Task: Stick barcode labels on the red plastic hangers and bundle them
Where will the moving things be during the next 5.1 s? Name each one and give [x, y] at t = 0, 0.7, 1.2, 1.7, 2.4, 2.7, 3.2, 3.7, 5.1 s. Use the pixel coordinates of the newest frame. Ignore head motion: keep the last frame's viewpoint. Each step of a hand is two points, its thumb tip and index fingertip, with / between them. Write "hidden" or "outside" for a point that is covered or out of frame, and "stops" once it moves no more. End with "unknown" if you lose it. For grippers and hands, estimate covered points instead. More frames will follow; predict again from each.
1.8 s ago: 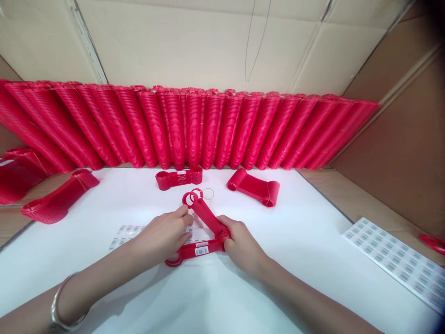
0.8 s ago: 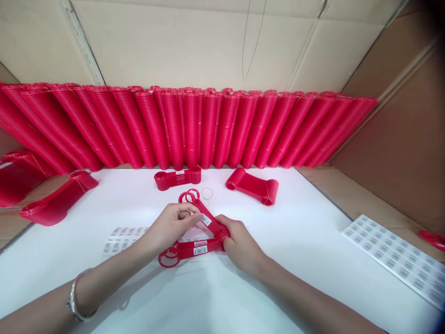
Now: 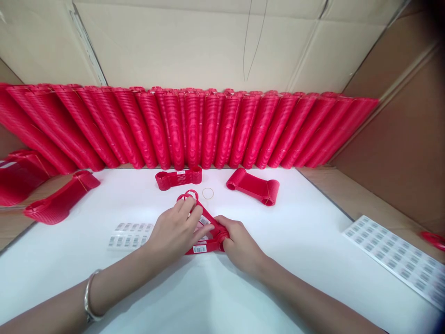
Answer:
barcode label sheet: [174, 238] [174, 238] [174, 238] [183, 231] [177, 236] stops
barcode sticker: [204, 221] [206, 221] [206, 230] [205, 238] hidden hidden hidden hidden hidden
left hand: [210, 224]/[196, 216] [182, 199]/[188, 199] [182, 219]/[185, 227] [185, 226]/[188, 227] [205, 216]/[201, 225] [206, 215]/[202, 224] [206, 216]/[202, 226] stops
right hand: [227, 243]/[214, 238] [227, 241]/[210, 235] [230, 237]/[214, 229] [231, 238]/[216, 232] [227, 240]/[211, 234] [227, 241]/[214, 235] stops

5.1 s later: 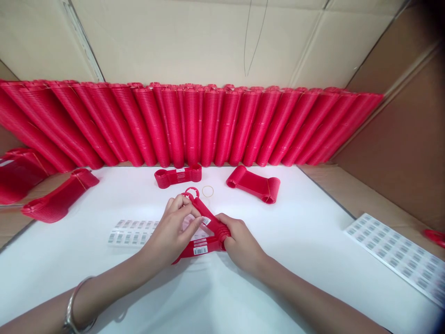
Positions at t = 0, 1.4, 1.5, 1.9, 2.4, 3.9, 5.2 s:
bunch of red plastic hangers: [202, 239] [202, 240] [202, 240] [202, 241] [206, 238] [197, 245] [181, 249]
left hand: [202, 216]/[202, 223] [205, 215]/[203, 224] [205, 215]/[204, 224] [205, 216]/[203, 224] [210, 224]/[198, 216] [171, 200]/[180, 199] [173, 232]/[178, 232]
right hand: [226, 240]/[213, 236] [228, 240]/[213, 234] [229, 240]/[214, 234] [228, 241]/[212, 234] [229, 246]/[213, 237] [226, 249]/[205, 236] [206, 246]/[190, 242]

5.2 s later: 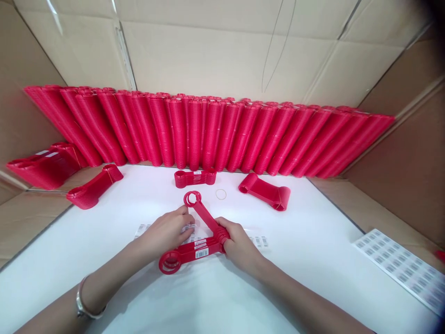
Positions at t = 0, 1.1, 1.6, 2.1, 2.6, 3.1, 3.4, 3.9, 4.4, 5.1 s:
barcode sticker: hidden [208, 220] [208, 220] [208, 221] [206, 221] [206, 222] [206, 222] [198, 238] hidden hidden
left hand: [193, 226]/[195, 228] [209, 216]/[204, 225] [208, 217]/[204, 225] [207, 219]/[203, 226] [211, 223]/[199, 215] [197, 204]/[197, 192] [181, 203]/[191, 198] [186, 216]/[188, 214] [188, 224]/[185, 231] [209, 218]/[202, 228]

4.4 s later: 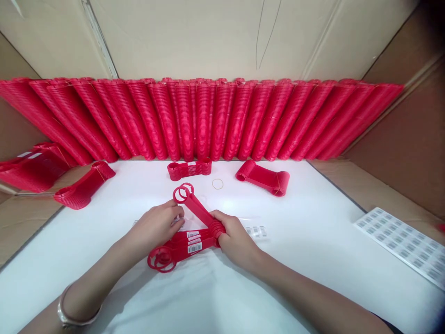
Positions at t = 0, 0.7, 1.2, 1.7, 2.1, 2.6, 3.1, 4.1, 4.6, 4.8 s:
bunch of red plastic hangers: [194, 237] [194, 238] [195, 239] [194, 240] [195, 243] [192, 242] [193, 237] [187, 246] stops
left hand: [182, 217]/[181, 224] [202, 210]/[196, 220] [201, 210]/[197, 219] [199, 212]/[195, 217] [204, 215]/[193, 208] [184, 198]/[183, 190] [171, 196]/[174, 185] [170, 221]/[169, 231] [193, 213]/[189, 222] [196, 215]/[192, 224]
right hand: [220, 237]/[204, 230] [221, 238]/[206, 231] [220, 238]/[206, 231] [219, 239]/[204, 232] [224, 244]/[206, 236] [221, 243]/[198, 231] [223, 241]/[201, 228] [214, 246]/[197, 239] stops

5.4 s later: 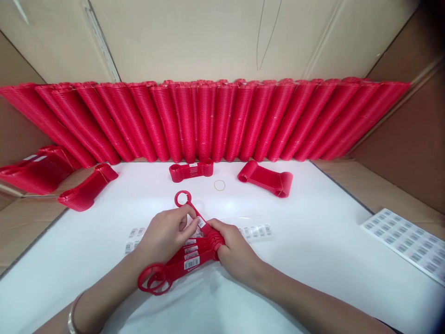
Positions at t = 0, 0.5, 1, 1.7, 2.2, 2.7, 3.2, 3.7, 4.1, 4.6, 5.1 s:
barcode label sheet: [198, 235] [198, 235] [198, 235] [208, 246] [227, 245] [230, 248] [225, 238] stops
left hand: [197, 219]/[192, 226] [200, 214]/[185, 195] [166, 198]/[176, 193] [186, 233]/[188, 240] [175, 231]/[170, 235] [193, 228]/[191, 234] [193, 228]/[190, 237] [199, 213]/[196, 222] [200, 213]/[196, 222] [199, 217]/[195, 218] [190, 204]/[189, 195]
right hand: [217, 250]/[199, 241] [218, 251]/[196, 240] [222, 248]/[198, 234] [220, 250]/[196, 239] [224, 245]/[206, 238] [219, 246]/[199, 240] [222, 242]/[206, 238] stops

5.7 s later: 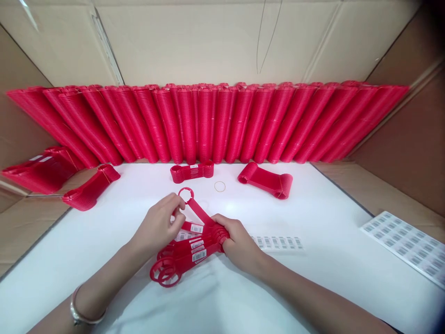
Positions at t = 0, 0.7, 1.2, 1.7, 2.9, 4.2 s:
bunch of red plastic hangers: [195, 244] [195, 245] [194, 248] [194, 248] [192, 255] [194, 200]
left hand: [178, 211]/[184, 213] [189, 227]/[182, 236] [200, 214]/[198, 223] [200, 214]/[198, 222] [203, 221]/[188, 196] [176, 185]/[185, 182]
right hand: [223, 242]/[202, 233] [221, 241]/[204, 236] [222, 243]/[203, 237] [222, 242]/[202, 236] [224, 248]/[201, 243] [218, 196]/[210, 196]

